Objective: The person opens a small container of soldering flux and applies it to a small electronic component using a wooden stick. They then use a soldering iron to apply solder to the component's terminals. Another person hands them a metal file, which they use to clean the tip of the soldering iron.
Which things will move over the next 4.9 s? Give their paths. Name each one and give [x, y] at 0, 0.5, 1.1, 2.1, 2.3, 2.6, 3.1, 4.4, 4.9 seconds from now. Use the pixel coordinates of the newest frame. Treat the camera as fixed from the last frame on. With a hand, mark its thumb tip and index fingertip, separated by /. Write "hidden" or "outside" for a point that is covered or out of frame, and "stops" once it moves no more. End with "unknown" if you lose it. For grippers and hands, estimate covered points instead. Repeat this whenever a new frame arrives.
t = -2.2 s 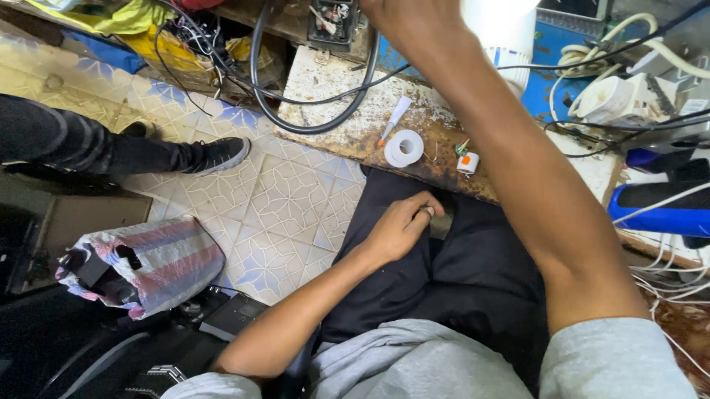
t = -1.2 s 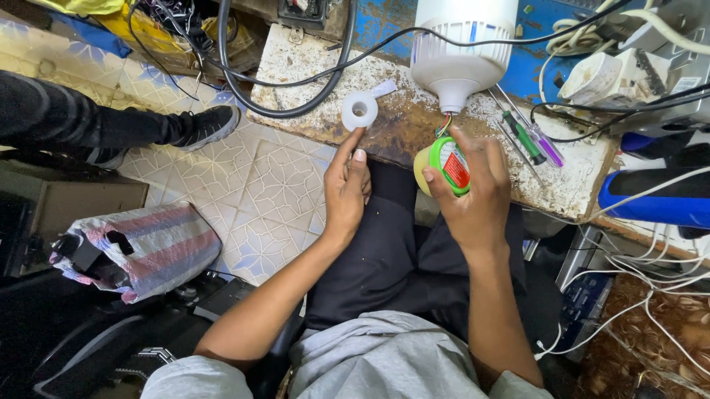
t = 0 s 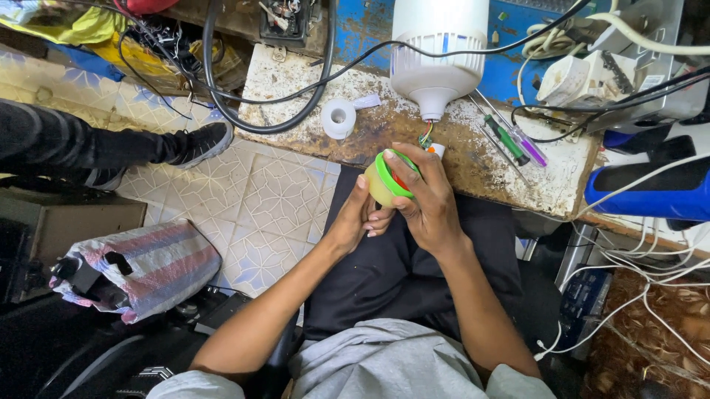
small round jar of yellow flux: [382, 183] [385, 198] [412, 210] [407, 169] [394, 159] [395, 153] [394, 145] stops
green plastic jar lid: [397, 174] [400, 187] [503, 157] stops
thin wooden stick: hidden hidden [417, 213] [410, 174] [397, 161] [392, 158] [398, 158] hidden hidden
left hand: [363, 176]/[396, 206] [380, 197]/[388, 210] [412, 241]/[422, 181] [389, 189]/[383, 154] [384, 180]/[371, 150] [382, 178]/[369, 148] [390, 185]/[368, 149] [382, 178]/[369, 182] [387, 186]/[387, 176]
right hand: [393, 203]/[386, 151] [411, 216]/[393, 166] [541, 140]/[531, 144] [386, 194]/[418, 145] [382, 177]/[401, 136] [382, 179]/[396, 142] [400, 167]/[415, 172] [409, 163]/[421, 172] [415, 166]/[413, 161]

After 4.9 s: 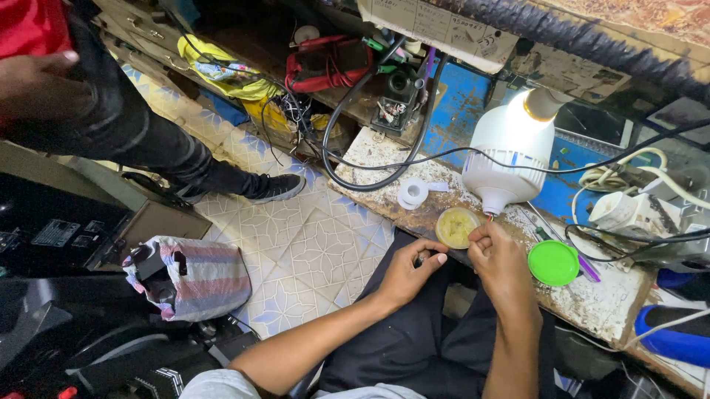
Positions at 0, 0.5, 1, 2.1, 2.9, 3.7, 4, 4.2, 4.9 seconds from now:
thin wooden stick: hidden [472, 226] [473, 218] [474, 211] hidden hidden [471, 206] [477, 213] [505, 219]
small black electronic component: [420, 258] [414, 248] [418, 240] [416, 241] hidden hidden hidden [418, 249] [427, 242]
left hand: [445, 256]/[446, 247] [430, 247]/[428, 235] [424, 245]/[436, 225] [428, 240]/[435, 223] [427, 239]/[433, 221] [428, 240]/[435, 219] [420, 240]/[432, 227] [424, 255]/[437, 236] [439, 250]/[448, 228]
right hand: [474, 246]/[472, 241] [478, 238]/[476, 229] [483, 226]/[483, 220] [482, 216]/[482, 211] [483, 206]/[479, 201] [471, 202]/[470, 201] [476, 209]/[476, 207] [492, 213]/[491, 211] [524, 221]/[525, 219]

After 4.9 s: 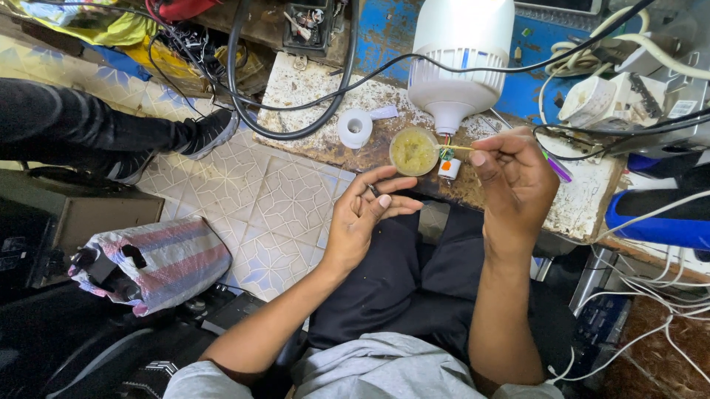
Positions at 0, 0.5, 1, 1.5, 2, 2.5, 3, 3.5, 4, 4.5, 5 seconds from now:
thin wooden stick: [455, 147] [446, 149] [402, 186] [399, 188] [395, 190] [398, 189] [399, 186] [400, 193] [401, 192] [411, 168] [404, 157]
small black electronic component: [373, 191] [382, 194] [378, 202] [376, 202] [375, 204] [375, 204] [376, 205] [377, 205] [379, 204] [378, 204] [358, 199]
left hand: [387, 197]/[394, 168] [393, 202]/[410, 188] [383, 205]/[400, 223] [381, 207]/[391, 232] [381, 208]/[390, 233] [381, 209]/[392, 233] [382, 210]/[393, 235] [383, 210]/[392, 234] [384, 209]/[394, 232] [381, 208]/[393, 231] [353, 204]/[370, 228]
right hand: [477, 146]/[479, 142] [467, 150]/[469, 145] [423, 179]/[418, 177] [420, 181]/[412, 181] [416, 180]/[407, 182] [420, 180]/[413, 180] [419, 178]/[415, 178] [420, 181]/[416, 182] [422, 182]/[418, 182] [433, 164]/[431, 163] [410, 157]/[415, 159]

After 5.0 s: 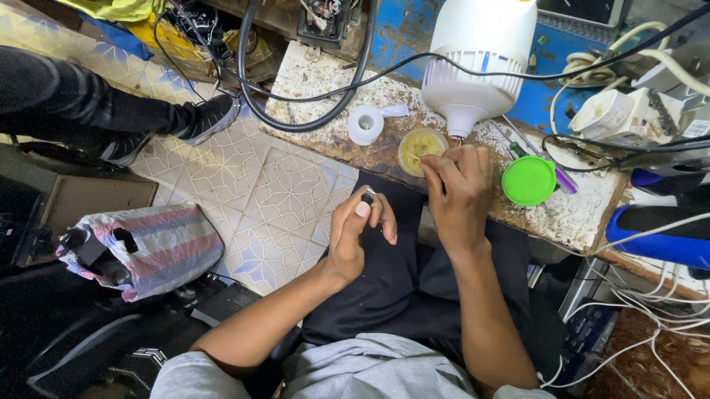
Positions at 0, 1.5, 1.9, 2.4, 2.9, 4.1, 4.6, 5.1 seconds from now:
small black electronic component: [368, 197] [345, 172] [340, 173] [377, 198] [386, 195] [425, 262] [420, 243] [422, 240]
left hand: [364, 203]/[378, 228] [346, 181]/[367, 194] [338, 179]/[359, 195] [375, 205]/[394, 224] [379, 201]/[403, 214] [422, 261]/[418, 268] [416, 241]/[418, 252] [417, 239]/[422, 245]
right hand: [422, 158]/[427, 160] [369, 171]/[379, 183] [382, 179]/[391, 180] [401, 195]/[394, 184] [394, 200]/[390, 190] unknown

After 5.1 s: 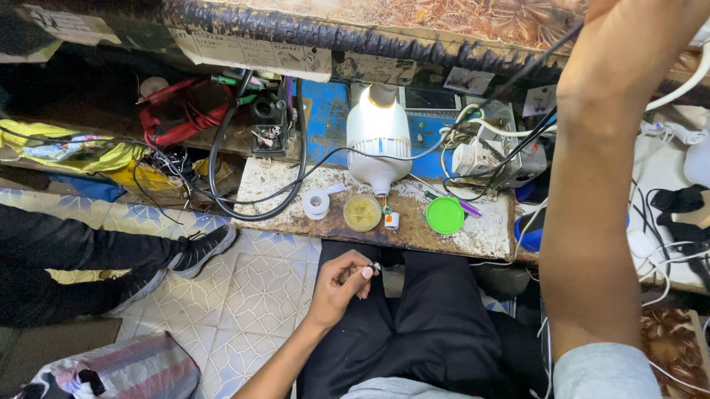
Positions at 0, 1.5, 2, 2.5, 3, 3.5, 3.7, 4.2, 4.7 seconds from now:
small black electronic component: [375, 268] [550, 111] outside [579, 23] [523, 49] [398, 250] [370, 252] [335, 242] [332, 242]
soldering iron with black cord: hidden hidden hidden hidden hidden [566, 288] [481, 261] [416, 237] [414, 237]
left hand: [371, 268]/[377, 273] [542, 116]/[532, 124] [642, 3]/[607, 18] outside [509, 61]/[515, 72] [393, 254]/[403, 257] [366, 258]/[372, 252] [332, 244]/[340, 248] [329, 244]/[338, 250]

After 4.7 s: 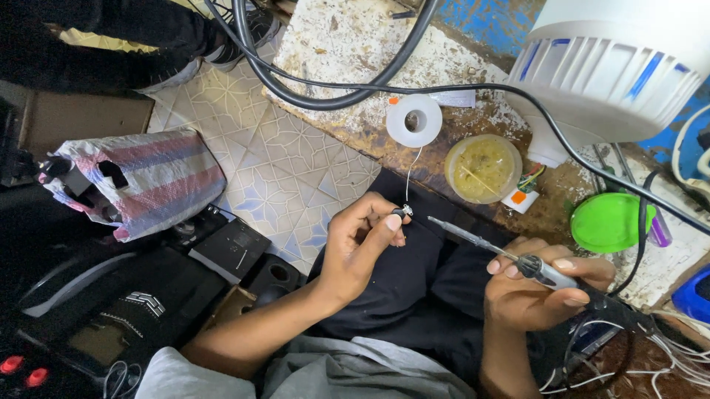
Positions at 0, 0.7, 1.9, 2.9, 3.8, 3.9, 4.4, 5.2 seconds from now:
small black electronic component: [402, 212] [397, 204] [396, 207] [396, 206] [393, 205] [387, 202] [358, 137] hidden
soldering iron with black cord: [538, 270] [523, 265] [523, 267] [519, 261] [534, 262] [536, 266] [575, 358] outside
left hand: [395, 217]/[404, 224] [391, 210]/[402, 215] [390, 213]/[397, 221] [391, 214]/[399, 219] [386, 211]/[395, 219] [381, 208]/[391, 217] [353, 147]/[354, 127] [371, 246]/[383, 238]
right hand: [583, 297]/[566, 271] [566, 277]/[569, 268] [549, 281]/[554, 267] [551, 278]/[550, 259] [575, 283]/[566, 259] [578, 290]/[568, 264] [610, 398]/[597, 356] outside

